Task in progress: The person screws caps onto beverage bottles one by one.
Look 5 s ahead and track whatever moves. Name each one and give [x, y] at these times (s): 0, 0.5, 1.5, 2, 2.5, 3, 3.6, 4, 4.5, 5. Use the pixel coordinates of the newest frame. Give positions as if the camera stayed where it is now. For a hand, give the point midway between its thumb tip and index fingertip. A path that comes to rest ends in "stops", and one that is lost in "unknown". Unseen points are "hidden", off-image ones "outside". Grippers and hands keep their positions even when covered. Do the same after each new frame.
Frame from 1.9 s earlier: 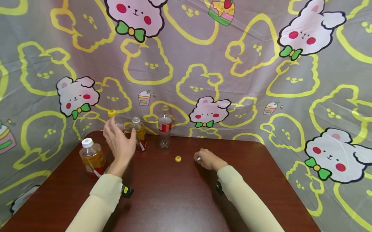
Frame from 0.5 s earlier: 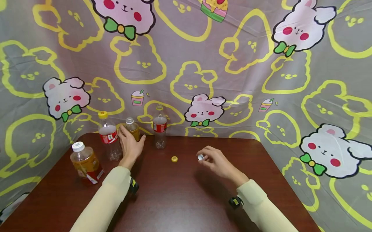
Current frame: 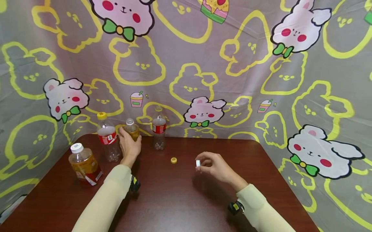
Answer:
tea bottle with yellow and red label: [133, 135] [139, 137] [159, 153] [163, 162] [165, 166] [165, 168] stops
white bottle cap: [198, 164] [198, 162] [196, 158] [193, 158] [189, 162] [188, 163] [189, 168] [187, 164] stops
left hand: [130, 131] [136, 132] [161, 152] [169, 161] [171, 166] stops
right hand: [196, 166] [197, 164] [194, 160] [191, 160] [188, 163] [187, 165] stops

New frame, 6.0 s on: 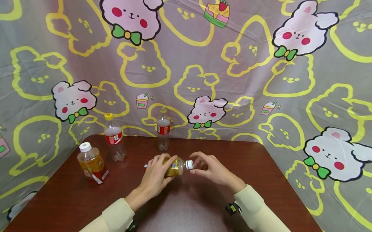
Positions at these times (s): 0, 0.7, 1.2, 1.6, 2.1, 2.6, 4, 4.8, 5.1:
right hand: [190, 166] [191, 167] [190, 169] [190, 172] [193, 172] [190, 169] [190, 175] [189, 172] [190, 176]

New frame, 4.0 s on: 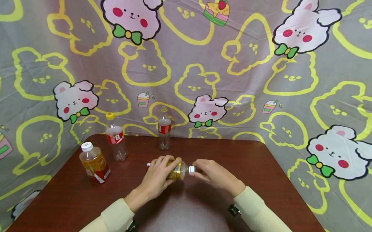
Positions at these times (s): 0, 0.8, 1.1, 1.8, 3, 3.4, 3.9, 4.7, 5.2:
tea bottle with yellow and red label: [171, 169] [171, 168] [171, 170] [170, 167] [150, 137] [144, 131] [143, 134] stops
white bottle cap: [192, 170] [193, 167] [192, 171] [191, 168] [151, 122] [143, 115] [140, 119] stops
left hand: [179, 171] [178, 169] [178, 172] [178, 169] [150, 134] [144, 127] [142, 130] [145, 118] [155, 117]
right hand: [191, 174] [190, 172] [191, 175] [189, 171] [182, 158] [176, 157] [174, 163] [176, 167] [180, 162]

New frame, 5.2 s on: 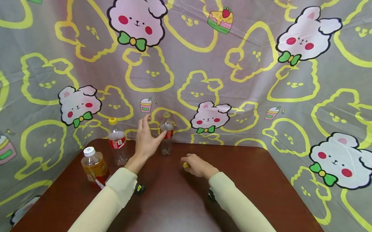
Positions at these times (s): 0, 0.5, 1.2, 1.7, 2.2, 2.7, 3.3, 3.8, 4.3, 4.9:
clear cola bottle with red label: [167, 135] [167, 134] [169, 134] [171, 142] [171, 152] [172, 162] [170, 168] [170, 170] stops
yellow bottle cap: [185, 165] [197, 154] [204, 155] [205, 156] [207, 158] [204, 162] [200, 166] [199, 168] stops
left hand: [158, 123] [166, 127] [168, 129] [173, 139] [175, 152] [176, 161] [176, 169] [176, 170] [176, 172] [177, 173]
right hand: [182, 168] [194, 156] [202, 157] [205, 158] [205, 159] [201, 163] [198, 168] [197, 170] [197, 171] [197, 173]

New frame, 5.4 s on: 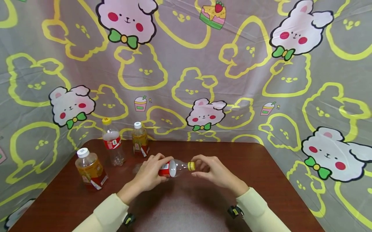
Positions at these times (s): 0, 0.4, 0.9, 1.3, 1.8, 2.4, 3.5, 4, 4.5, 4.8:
yellow bottle cap: [192, 166] [192, 169] [191, 168] [191, 169] [192, 169] [192, 168] [192, 168] [191, 174] stops
right hand: [192, 170] [195, 171] [191, 171] [193, 172] [191, 173] [191, 174] [192, 174] [191, 179] stops

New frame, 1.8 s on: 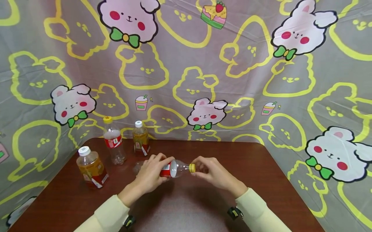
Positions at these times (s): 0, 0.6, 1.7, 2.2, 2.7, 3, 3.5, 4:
clear cola bottle with red label: [166, 169] [166, 170] [166, 170] [164, 173] [164, 173] [164, 172] [167, 166] [155, 146]
yellow bottle cap: [192, 168] [193, 167] [193, 167] [192, 173] [191, 173] [191, 172] [192, 161] [161, 126]
left hand: [172, 170] [173, 172] [175, 171] [173, 173] [172, 173] [172, 172] [174, 166] [158, 142]
right hand: [191, 172] [192, 173] [193, 173] [192, 178] [189, 176] [190, 176] [191, 166] [201, 160]

